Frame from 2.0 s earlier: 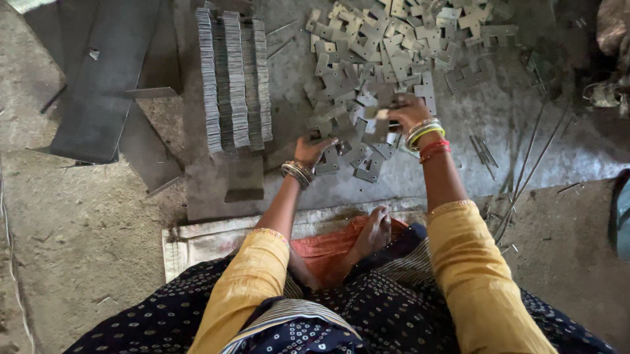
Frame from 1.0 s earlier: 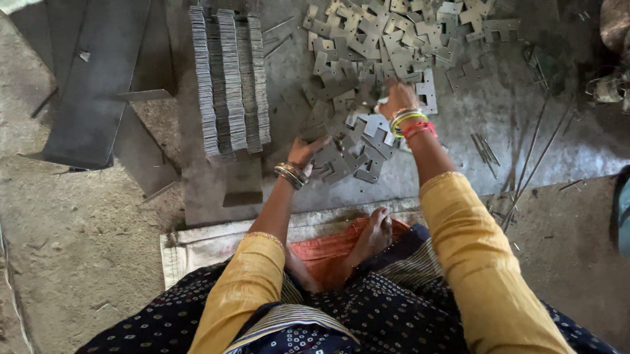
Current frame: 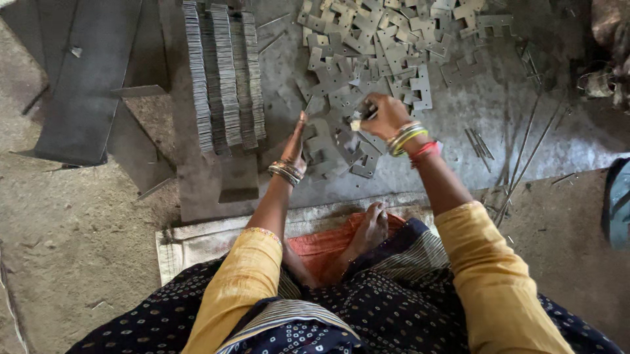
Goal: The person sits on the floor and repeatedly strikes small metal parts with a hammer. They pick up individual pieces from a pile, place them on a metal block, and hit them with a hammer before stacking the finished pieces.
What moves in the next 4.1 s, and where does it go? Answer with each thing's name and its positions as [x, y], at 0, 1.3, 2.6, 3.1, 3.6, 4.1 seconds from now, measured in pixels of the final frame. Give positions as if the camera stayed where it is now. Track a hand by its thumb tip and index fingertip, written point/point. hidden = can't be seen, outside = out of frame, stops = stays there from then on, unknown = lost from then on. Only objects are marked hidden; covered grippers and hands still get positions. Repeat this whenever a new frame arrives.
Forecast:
small stack of E-shaped metal plates: [320, 148] [342, 148] [331, 141] [331, 142] [332, 151] [331, 148]
E-shaped metal plate: hidden [422, 140] [422, 140] [422, 140] [413, 139] [408, 122]
left hand: [304, 117]/[300, 127] [332, 123]/[345, 125] [315, 114]/[326, 113] [314, 112]/[324, 110] [313, 115]/[325, 117] [316, 119]/[330, 120]
right hand: [360, 126]/[364, 110] [394, 102]/[402, 84] [375, 132]/[377, 116] [365, 144]/[392, 124] [396, 133]/[404, 123] [406, 135]/[405, 126]

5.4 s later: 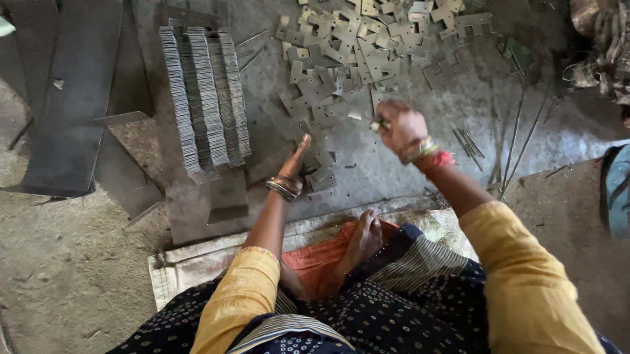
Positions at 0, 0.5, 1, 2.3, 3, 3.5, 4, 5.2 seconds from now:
small stack of E-shaped metal plates: [318, 164] [316, 177] [315, 159] [322, 164] [324, 162] [320, 165] stops
E-shaped metal plate: hidden hidden [387, 91] [387, 91] [363, 123] [358, 135] hidden hidden
E-shaped metal plate: hidden hidden hidden hidden hidden hidden [380, 134] [332, 142]
left hand: [304, 140]/[316, 141] [315, 156]/[320, 157] [308, 147]/[318, 144] [306, 138]/[312, 132] [319, 154]/[322, 149] [311, 146]/[315, 145] [310, 146]/[321, 142] [305, 147]/[319, 142]
right hand: [378, 126]/[381, 119] [365, 92]/[373, 64] [373, 141]/[379, 115] [381, 164]/[391, 158] [363, 125]/[375, 116] [367, 126]/[370, 120] [391, 127]/[403, 118] [357, 149]/[352, 135]

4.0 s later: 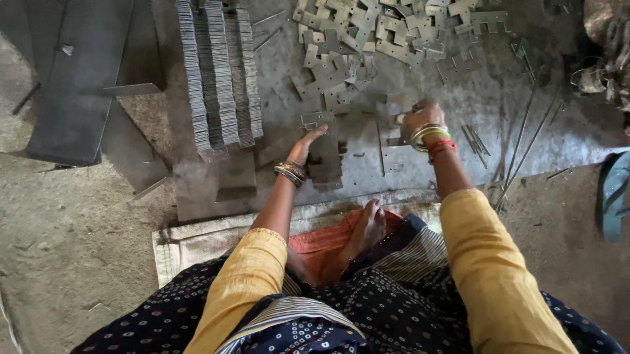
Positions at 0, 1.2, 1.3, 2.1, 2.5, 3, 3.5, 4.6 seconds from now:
E-shaped metal plate: [396, 120] [349, 123] [347, 125] [342, 116] [346, 135] [341, 162] stops
left hand: [319, 129]/[329, 126] [315, 130]/[327, 126] [315, 129]/[328, 125] [321, 137]/[330, 134] [313, 127]/[318, 120] [319, 140]/[329, 137] [319, 137]/[330, 136] [306, 122]/[310, 115]
right hand: [402, 116]/[414, 108] [366, 136]/[362, 121] [363, 133]/[360, 121] [365, 112]/[360, 109] [361, 131]/[351, 125] [328, 94]/[328, 60] [371, 124]/[375, 99] [365, 158]/[355, 149]

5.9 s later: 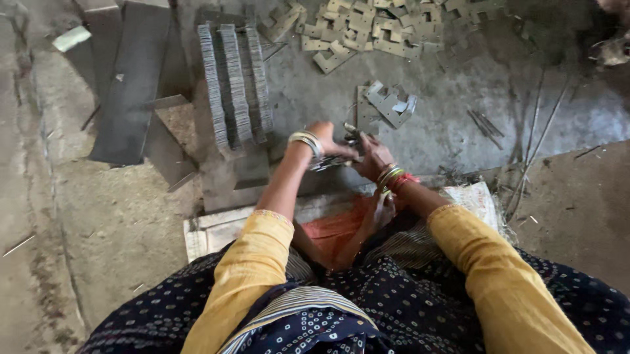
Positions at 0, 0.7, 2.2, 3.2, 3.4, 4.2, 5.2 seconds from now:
small stack of E-shaped metal plates: [337, 155] [328, 145] [244, 164] [246, 169] stops
left hand: [346, 153]/[329, 138] [308, 126]/[308, 118] [228, 194]/[203, 168] [231, 175]/[194, 125] [267, 172]/[268, 147] [304, 221]/[325, 193] [330, 216]/[346, 203]
right hand: [349, 160]/[353, 127] [342, 161]/[348, 121] [262, 186]/[279, 138] [300, 152]/[312, 125] [376, 121]/[386, 104] [378, 140]/[382, 128] [477, 129]/[491, 122]

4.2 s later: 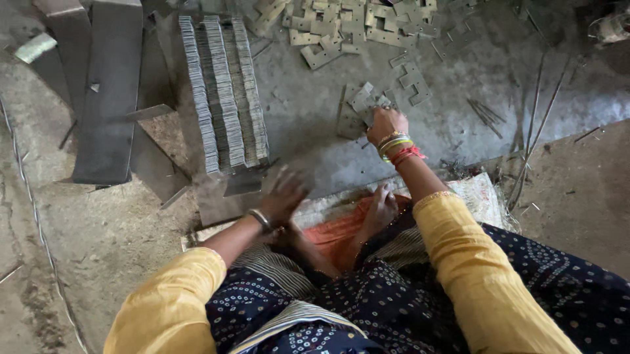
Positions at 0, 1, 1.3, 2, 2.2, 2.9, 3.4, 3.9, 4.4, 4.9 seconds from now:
long thin metal tongs: [537, 123] [537, 123] [557, 117] [579, 85] [552, 87] [557, 83] [520, 35] [561, 37] [549, 7] [546, 11]
left hand: [301, 221]/[319, 191] [326, 214]/[342, 200] [318, 210]/[341, 193] [328, 215]/[343, 198] [327, 216]/[338, 200] [321, 210]/[336, 191] [321, 210]/[337, 192] [326, 213]/[340, 192] [320, 212]/[340, 195] [325, 214]/[342, 198]
right hand: [372, 130]/[376, 117] [477, 110]/[491, 102] [531, 156]/[543, 157] [543, 94]/[547, 92] [516, 92]/[517, 94] [519, 90]/[525, 92] [487, 61]/[504, 62] [531, 48]/[540, 50] [521, 33]/[534, 31] [517, 41]/[531, 32]

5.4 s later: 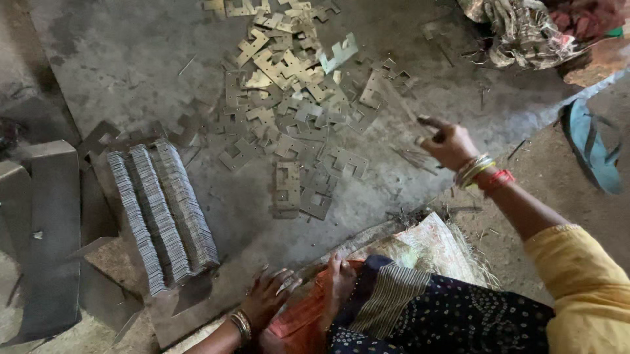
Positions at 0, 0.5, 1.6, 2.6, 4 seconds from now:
long thin metal tongs: [408, 113] [439, 99] [406, 138] [194, 146] [185, 147]
left hand: [286, 302]/[299, 280] [289, 306]/[302, 291] outside outside outside
right hand: [423, 143]/[424, 119] [439, 120]/[446, 104] [428, 184]/[427, 153] [244, 162]/[228, 137] [237, 162]/[227, 139]

